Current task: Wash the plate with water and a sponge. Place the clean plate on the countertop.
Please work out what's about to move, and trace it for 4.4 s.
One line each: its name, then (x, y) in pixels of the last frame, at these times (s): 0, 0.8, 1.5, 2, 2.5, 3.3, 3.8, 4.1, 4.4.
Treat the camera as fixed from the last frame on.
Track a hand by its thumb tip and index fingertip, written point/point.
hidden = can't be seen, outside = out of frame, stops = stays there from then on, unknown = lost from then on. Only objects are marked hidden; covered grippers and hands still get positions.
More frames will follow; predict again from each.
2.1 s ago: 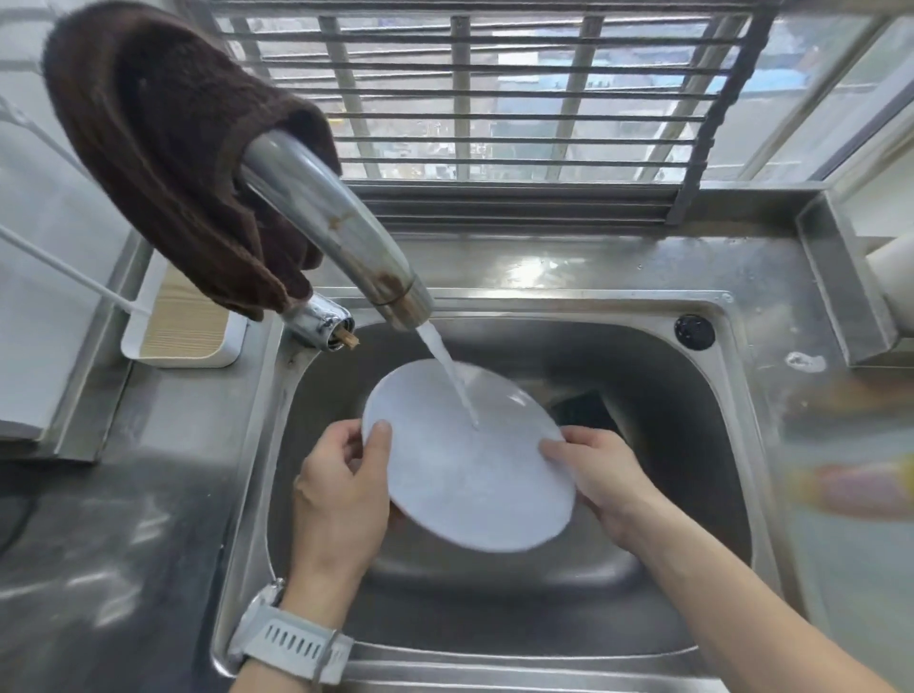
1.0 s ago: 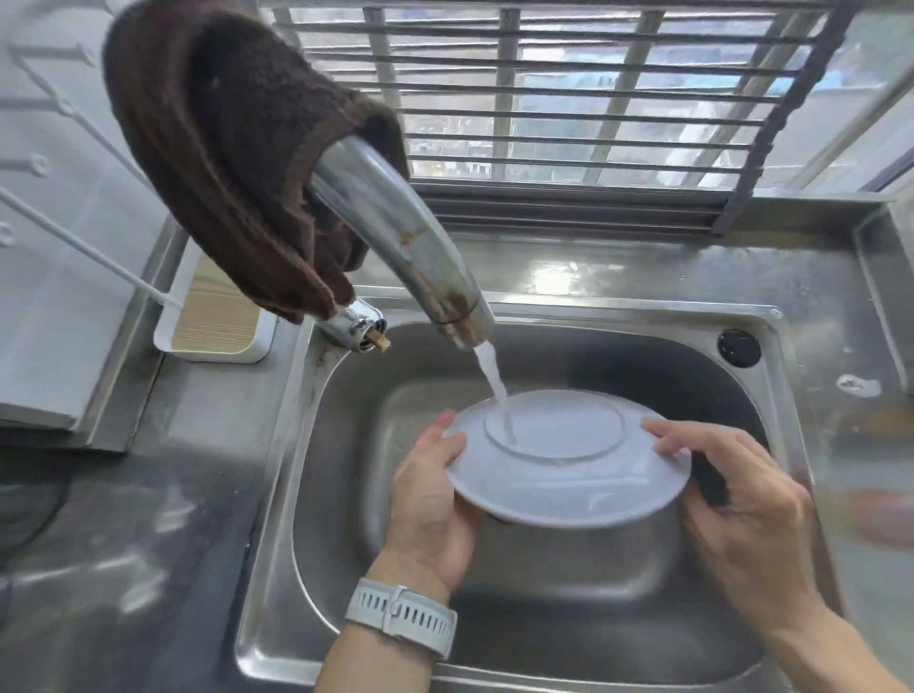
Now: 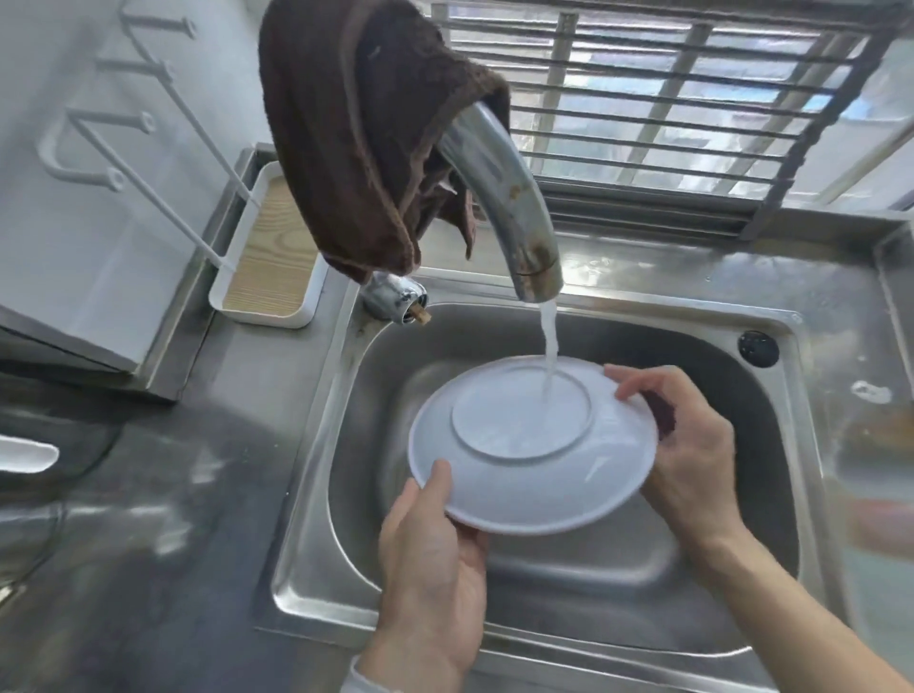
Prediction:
white round plate: (533, 444) (515, 429) (540, 458) (525, 459) (653, 452) outside outside outside outside
left hand: (452, 461)/(462, 441) (431, 382)/(468, 397) (452, 439)/(424, 422) (431, 502)/(442, 470) (510, 460)/(518, 460) (663, 490)/(666, 513) (737, 483)/(706, 502) outside outside
right hand: (608, 408)/(621, 399) (604, 448)/(607, 441) (612, 481)/(600, 473) (611, 439)/(600, 452) (767, 478)/(762, 472) outside outside outside outside

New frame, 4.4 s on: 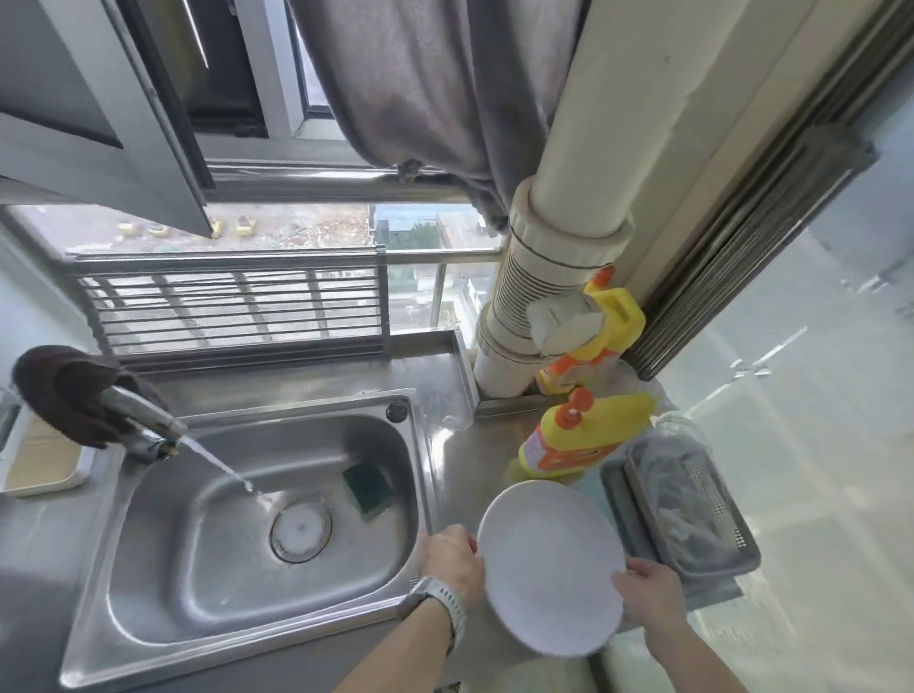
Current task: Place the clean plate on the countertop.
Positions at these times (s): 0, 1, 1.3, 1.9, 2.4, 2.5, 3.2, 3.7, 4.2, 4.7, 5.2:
white round plate: (551, 567) (599, 519) stops
green sponge: (368, 487) (368, 487) (364, 484) (356, 476) (353, 374) (354, 358) (362, 356) stops
yellow dish soap jug with red pump: (578, 436) (578, 436) (578, 436) (578, 436) (578, 436) (578, 436) (578, 436) (578, 429) (462, 388) (443, 335) (442, 335)
left hand: (476, 547)/(474, 548) (227, 505)/(232, 522) (181, 529)/(187, 540) (331, 482)/(339, 489) (323, 502)/(323, 507) (326, 498)/(323, 501) (381, 453)/(383, 461) (450, 448)/(451, 451) (438, 427)/(442, 414) (430, 387)/(436, 356) (351, 390)/(357, 358)
right hand: (602, 583)/(606, 577) (325, 406)/(331, 401) (266, 435)/(277, 421) (363, 488)/(376, 454) (375, 397)/(365, 371) (380, 370)/(364, 350) (511, 380)/(502, 347) (646, 431)/(629, 411) (484, 343)/(500, 346) (449, 342)/(456, 341) (440, 331)/(457, 329)

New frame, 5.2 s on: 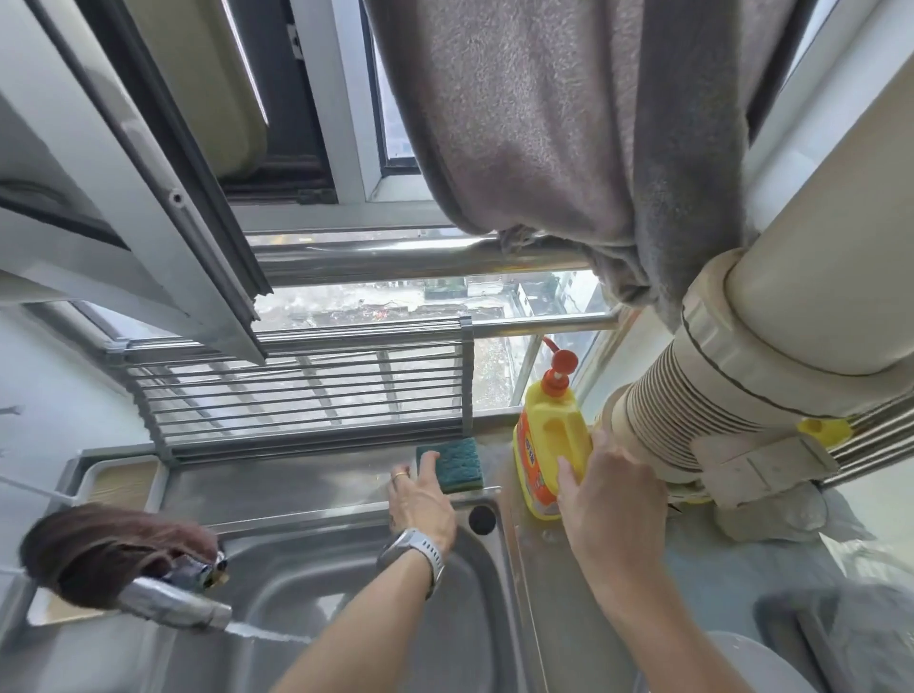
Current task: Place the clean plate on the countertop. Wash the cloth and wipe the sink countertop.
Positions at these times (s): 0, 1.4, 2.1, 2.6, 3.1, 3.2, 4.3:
dark brown cloth: (103, 553) (81, 550) outside (302, 631) (280, 681) (282, 676) (312, 654)
left hand: (429, 499)/(435, 454) (13, 615)/outside (288, 672)/(303, 687) (300, 652)/(286, 597) (272, 618)/(294, 585) (278, 611)/(297, 592) outside
right hand: (557, 455)/(580, 452) (134, 530)/(78, 542) (323, 627)/(327, 635) (351, 602)/(341, 641) outside outside (340, 675)/(341, 655)

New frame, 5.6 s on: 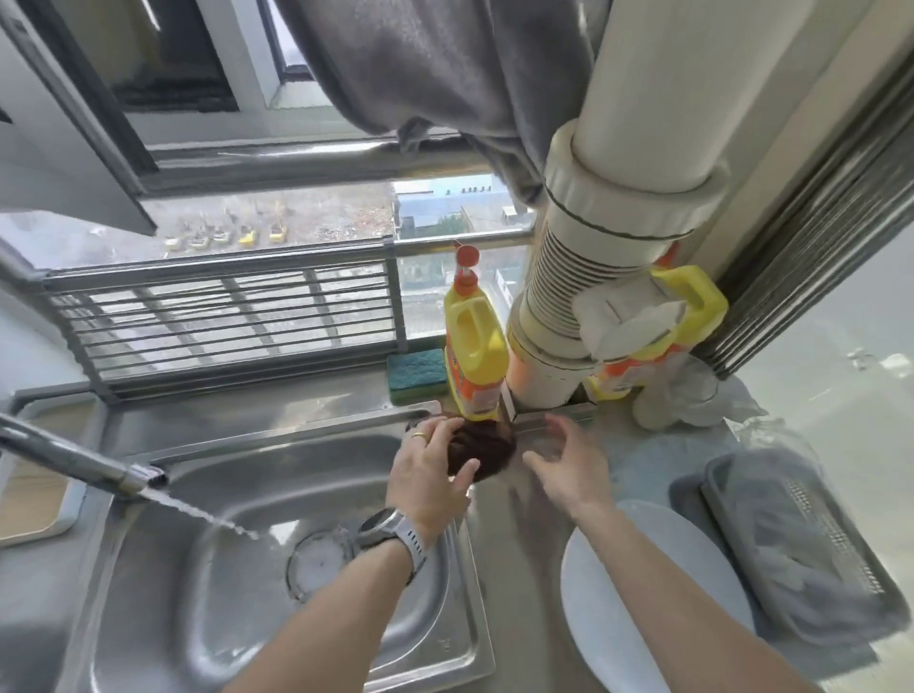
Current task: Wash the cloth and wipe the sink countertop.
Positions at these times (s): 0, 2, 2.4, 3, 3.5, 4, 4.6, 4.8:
white round plate: (646, 612) hidden hidden (702, 588) (622, 503) (622, 485) stops
dark brown cloth: (474, 446) hidden hidden (521, 606) (533, 584) (496, 527) (421, 677) (549, 664)

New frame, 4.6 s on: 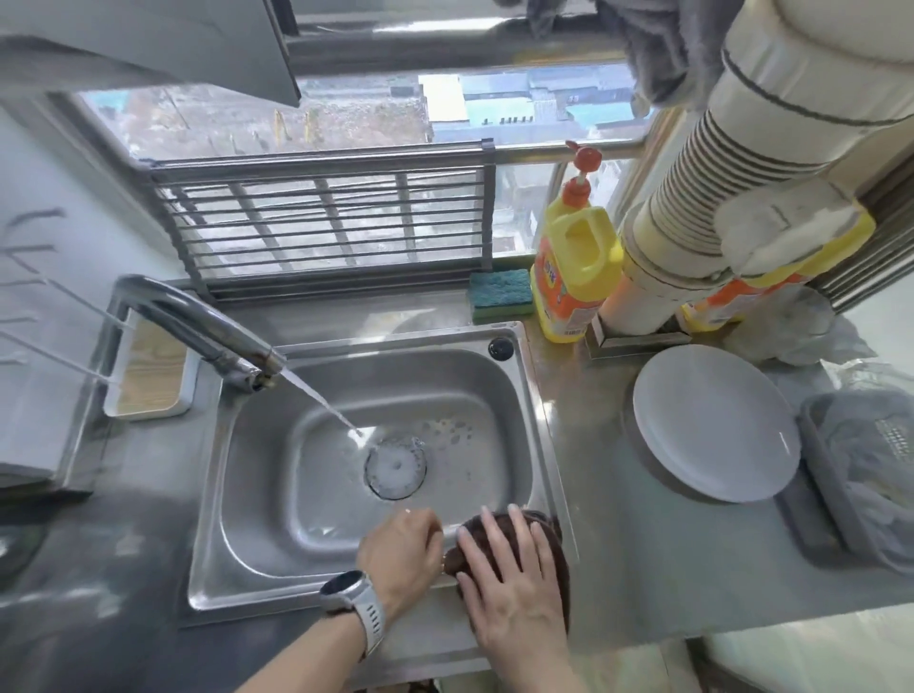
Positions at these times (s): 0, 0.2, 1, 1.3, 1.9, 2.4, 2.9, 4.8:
dark brown cloth: (511, 562) (627, 565) (557, 541) (342, 591) (281, 617) (239, 634) (144, 536) (289, 336)
left hand: (439, 524)/(435, 531) (432, 531)/(425, 546) (272, 574)/(258, 587) (258, 580)/(255, 584) (234, 577)/(249, 566) (130, 555)/(154, 532) (9, 578)/(39, 549) (227, 505)/(258, 494)
right hand: (469, 570)/(471, 530) (605, 569)/(611, 546) (513, 548)/(537, 511) (294, 616)/(304, 563) (234, 634)/(248, 572) (205, 678)/(211, 615) (102, 586)/(107, 532) (311, 355)/(286, 328)

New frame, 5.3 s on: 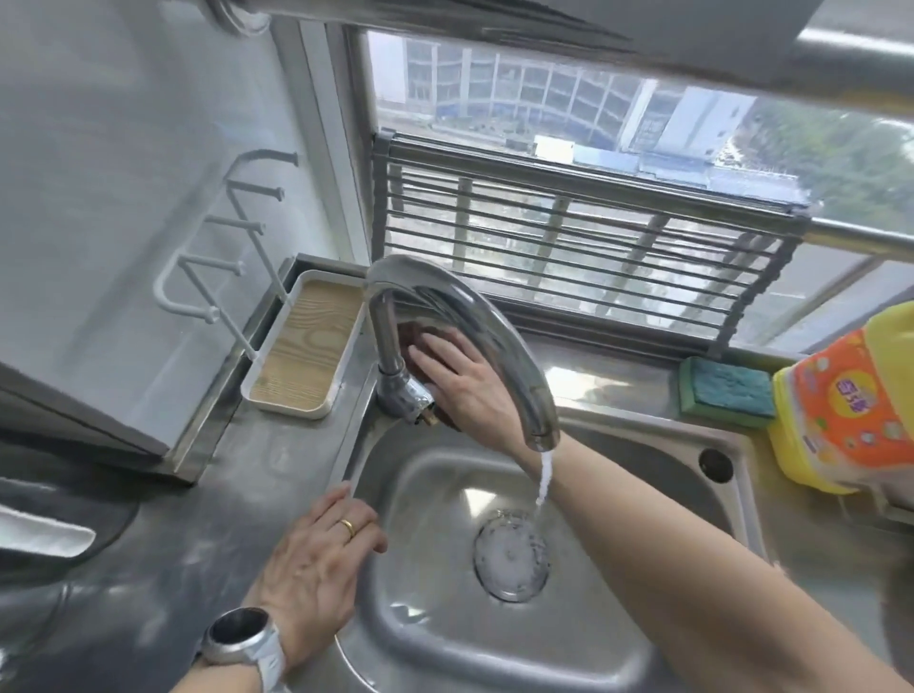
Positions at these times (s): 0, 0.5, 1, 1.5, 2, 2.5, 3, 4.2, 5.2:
dark brown cloth: (428, 360) (604, 395) (655, 445) (799, 689) (745, 493) outside (365, 592) (337, 516) outside
left hand: (342, 562)/(377, 552) (344, 553)/(377, 553) (345, 550)/(378, 550) (348, 554)/(380, 550) (348, 553)/(376, 550) (350, 551)/(376, 550) (341, 537)/(368, 488) (267, 443)/(300, 421) (376, 552)/(377, 545)
right hand: (449, 390)/(443, 362) (598, 402)/(609, 379) (707, 490)/(660, 432) outside/(816, 673) (739, 509)/(773, 484) outside/(587, 673) (340, 577)/(326, 578) (330, 527)/(355, 476) outside

